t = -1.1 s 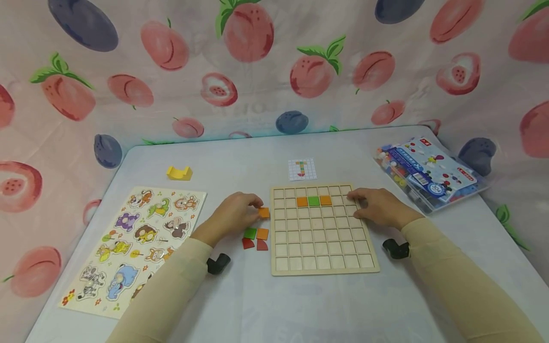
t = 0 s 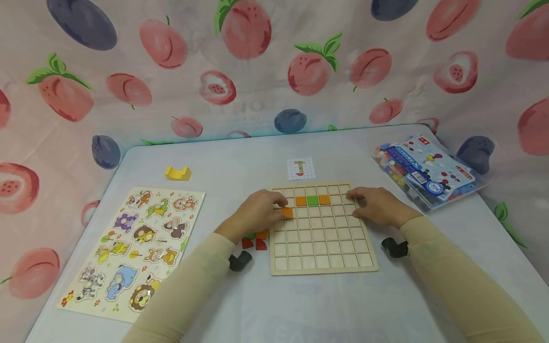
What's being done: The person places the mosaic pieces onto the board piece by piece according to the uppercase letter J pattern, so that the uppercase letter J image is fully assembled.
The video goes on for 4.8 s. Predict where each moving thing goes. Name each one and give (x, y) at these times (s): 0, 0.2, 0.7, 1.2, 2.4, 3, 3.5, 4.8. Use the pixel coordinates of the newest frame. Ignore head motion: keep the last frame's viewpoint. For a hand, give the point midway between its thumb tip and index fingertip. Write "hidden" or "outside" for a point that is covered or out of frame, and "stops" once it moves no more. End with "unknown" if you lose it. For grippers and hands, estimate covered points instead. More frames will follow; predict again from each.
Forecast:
orange square tile: (287, 212) (291, 212) (296, 212) (303, 211) (313, 211) stops
left hand: (286, 210) (289, 210) (297, 210) (303, 208) (313, 208) (313, 208) (315, 208) (287, 210)

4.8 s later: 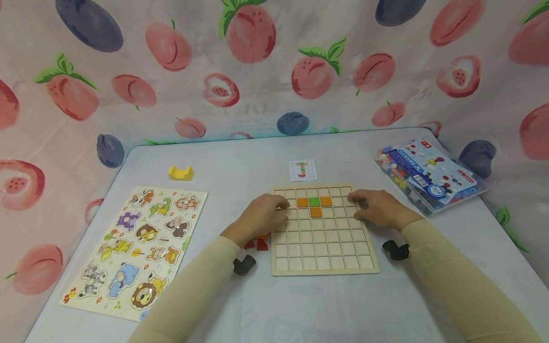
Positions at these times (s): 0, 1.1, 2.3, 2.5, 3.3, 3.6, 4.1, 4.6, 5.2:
green square tile: hidden (253, 236) (252, 230) (252, 229) (250, 226) (250, 224) (253, 218) (266, 218) (281, 220)
left hand: (288, 211) (257, 223) (252, 226) (252, 225) (250, 226) (251, 223) (252, 217) (265, 217) (280, 218)

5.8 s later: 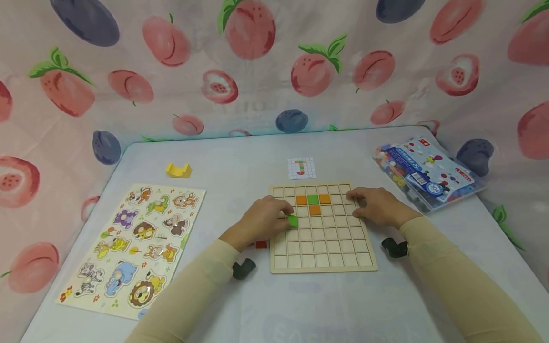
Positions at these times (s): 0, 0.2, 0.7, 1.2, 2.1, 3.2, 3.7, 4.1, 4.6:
green square tile: (293, 221) (296, 222) (305, 221) (309, 221) (314, 221) stops
left hand: (293, 219) (295, 220) (304, 219) (309, 217) (314, 217) (317, 219) (314, 217) (305, 212) (292, 210)

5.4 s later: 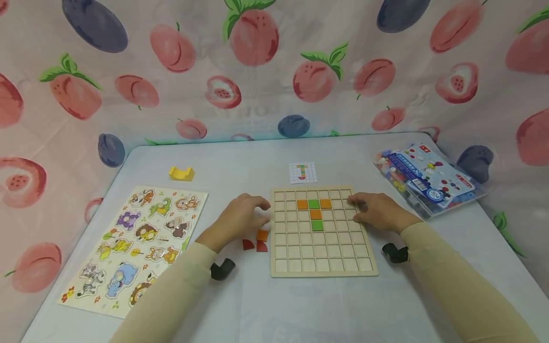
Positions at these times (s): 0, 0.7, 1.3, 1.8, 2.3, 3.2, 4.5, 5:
orange square tile: (262, 235) (262, 235) (262, 235) (262, 235) (264, 236) (262, 234) (283, 235) (296, 239)
left hand: (271, 214) (258, 221) (256, 229) (260, 234) (262, 235) (262, 233) (284, 235) (297, 238)

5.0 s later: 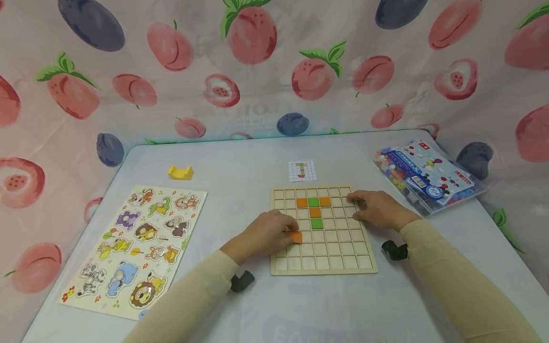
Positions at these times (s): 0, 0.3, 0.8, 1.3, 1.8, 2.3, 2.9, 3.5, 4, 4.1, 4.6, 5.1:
orange square tile: (296, 237) (302, 238) (309, 237) (315, 236) stops
left hand: (297, 236) (301, 236) (309, 236) (315, 234) (316, 234) (318, 235) (319, 234) (319, 234) (320, 231) (320, 231) (319, 229) (297, 226)

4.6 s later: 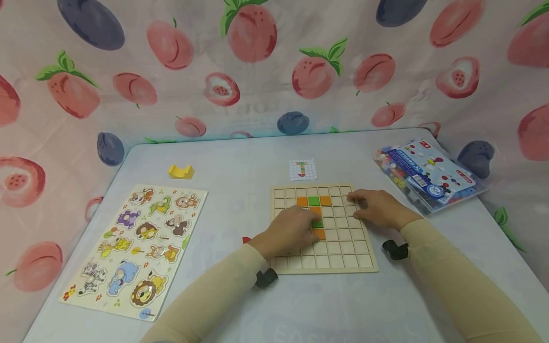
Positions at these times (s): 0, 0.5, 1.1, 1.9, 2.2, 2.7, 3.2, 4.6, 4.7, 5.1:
red quarter-circle tile: hidden hidden (264, 247) (264, 245) (264, 244) (263, 243) (263, 242) (262, 238) stops
left hand: (319, 228) (298, 225) (269, 231) (266, 240) (266, 240) (265, 241) (267, 241) (267, 238) stops

